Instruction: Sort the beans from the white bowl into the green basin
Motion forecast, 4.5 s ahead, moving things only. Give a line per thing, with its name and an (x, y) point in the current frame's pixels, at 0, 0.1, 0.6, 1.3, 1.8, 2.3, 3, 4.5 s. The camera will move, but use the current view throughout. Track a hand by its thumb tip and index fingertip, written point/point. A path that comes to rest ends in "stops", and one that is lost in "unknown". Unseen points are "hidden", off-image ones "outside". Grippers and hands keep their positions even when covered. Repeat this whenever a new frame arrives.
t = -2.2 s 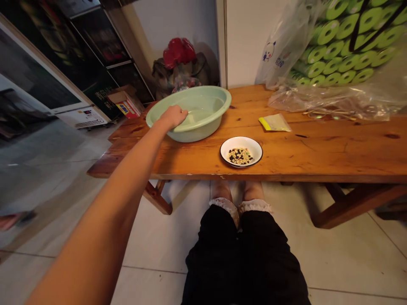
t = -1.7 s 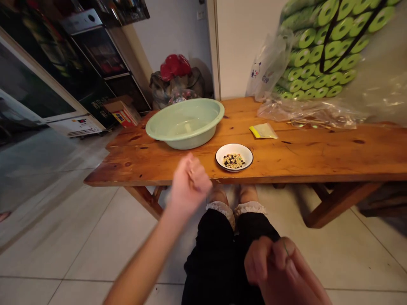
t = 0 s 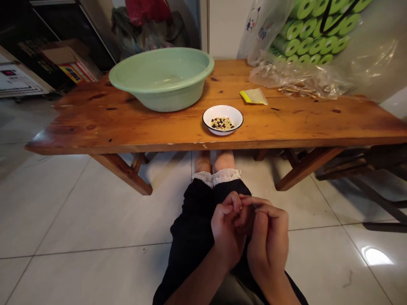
left hand: (236, 206)/(236, 216) (235, 204)/(235, 215) (230, 208)/(230, 219) (228, 243)/(222, 256) (223, 244)/(217, 256) (211, 238)/(204, 251) (214, 208)/(211, 215) (224, 204)/(224, 211)
right hand: (260, 213)/(254, 214) (256, 213)/(251, 212) (251, 226)/(246, 226) (230, 193)/(227, 197) (210, 206)/(209, 199) (205, 202)/(207, 205) (247, 216)/(243, 223) (231, 250)/(222, 248)

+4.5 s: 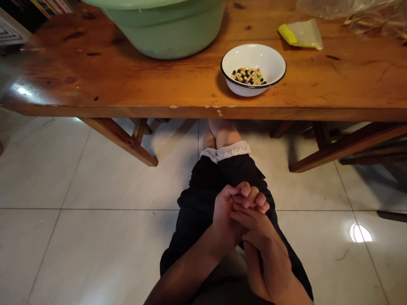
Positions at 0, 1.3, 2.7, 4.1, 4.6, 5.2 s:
left hand: (242, 190)/(241, 198) (241, 190)/(254, 174) (235, 186)/(248, 168) (241, 186)/(254, 167) unknown
right hand: (247, 242)/(238, 243) (252, 223)/(244, 203) (249, 225)/(241, 220) (243, 210)/(231, 201) unknown

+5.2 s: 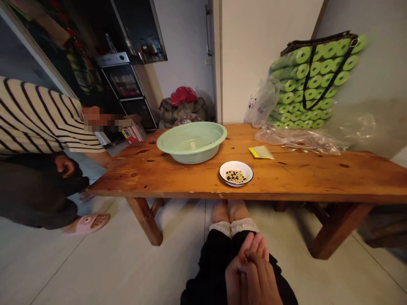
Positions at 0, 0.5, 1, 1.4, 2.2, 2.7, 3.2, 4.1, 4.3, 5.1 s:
handful of beans: hidden hidden hidden (246, 253) (242, 248) (239, 253) (236, 255) (225, 235) (229, 242) (231, 247)
left hand: (244, 243)/(251, 230) (242, 233)/(248, 224) (243, 232)/(245, 219) (236, 225)/(246, 213) (235, 222)/(245, 213) (233, 225)/(243, 215) (231, 228)/(239, 220) (213, 210)/(215, 191) (216, 216)/(222, 197) (219, 221)/(227, 204)
right hand: (245, 272)/(239, 262) (245, 262)/(236, 251) (217, 247)/(212, 234) (256, 244)/(248, 248) (252, 245)/(240, 238) (243, 247)/(233, 247) (239, 247)/(230, 241) (255, 248)/(252, 250) (254, 249)/(250, 252) (249, 246)/(246, 249)

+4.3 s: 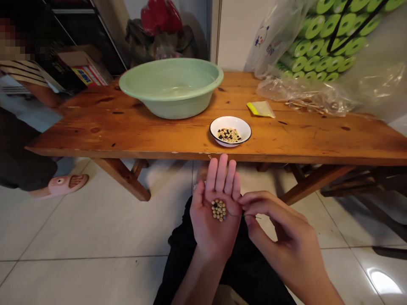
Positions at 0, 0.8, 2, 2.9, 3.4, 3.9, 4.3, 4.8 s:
handful of beans: (219, 209) (220, 214) (223, 211) (211, 208) (199, 204) (197, 204) (210, 195) (208, 214)
single yellow bean: hidden hidden (234, 200) (222, 196) (209, 193) (206, 192) (221, 184) (222, 199)
left hand: (204, 181)/(213, 159) (208, 185)/(220, 167) (211, 186)/(222, 170) (202, 186)/(206, 167) (191, 185)/(191, 167) (189, 184)/(190, 168) (200, 175)/(203, 157) (197, 186)/(201, 164)
right hand: (248, 217)/(245, 221) (242, 212)/(240, 216) (242, 219)/(235, 214) (248, 195)/(241, 193) (238, 118)/(240, 118) (243, 121)/(240, 123) (248, 192)/(247, 188) (243, 208)/(238, 206)

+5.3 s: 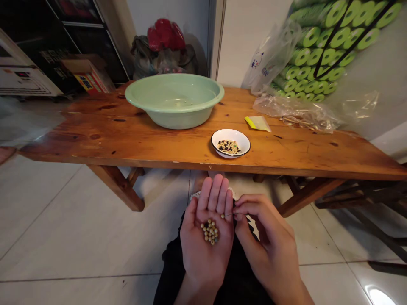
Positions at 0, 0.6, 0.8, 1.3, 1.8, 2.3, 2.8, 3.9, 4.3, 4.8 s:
handful of beans: (210, 231) (211, 231) (211, 231) (211, 229) (211, 229) (211, 227) (213, 227) (201, 216) (203, 216) (207, 226)
left hand: (200, 199)/(206, 179) (201, 198)/(209, 180) (201, 199)/(209, 181) (202, 199)/(209, 180) (201, 199)/(206, 182) (200, 199)/(209, 181) (201, 198)/(211, 180) (192, 195)/(194, 177) (195, 195)/(197, 178) (195, 199)/(200, 178)
right hand: (239, 216)/(235, 217) (238, 212)/(235, 215) (238, 211)/(235, 215) (239, 212)/(236, 214) (238, 217)/(233, 215) (242, 226)/(235, 220) (239, 224)/(233, 212) (236, 131)/(233, 134) (235, 129)/(230, 132) (238, 223)/(230, 224)

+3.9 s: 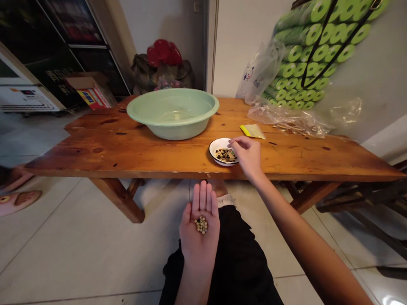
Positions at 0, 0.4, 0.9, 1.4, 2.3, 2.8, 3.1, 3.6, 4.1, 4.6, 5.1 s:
handful of beans: (202, 225) (203, 225) (207, 234) (215, 243) (216, 239) (216, 239) (217, 238) (216, 239) (212, 236) stops
single yellow bean: hidden hidden hidden hidden hidden hidden hidden (232, 229) (238, 211) hidden hidden
left hand: (192, 205)/(193, 186) (194, 204)/(197, 187) (194, 208)/(199, 187) (202, 211)/(211, 191) (204, 208)/(215, 190) (203, 207)/(214, 191) (203, 208)/(215, 191) (205, 208)/(215, 191) (202, 209)/(209, 191) stops
right hand: (231, 141)/(228, 144) (230, 139)/(226, 141) (236, 230)/(227, 231) (229, 234)/(224, 234) (230, 230)/(226, 233) (229, 230)/(226, 231) (230, 231)/(228, 233) (233, 229)/(232, 228) (238, 217)/(226, 204) (233, 221)/(225, 209) (232, 220)/(230, 218)

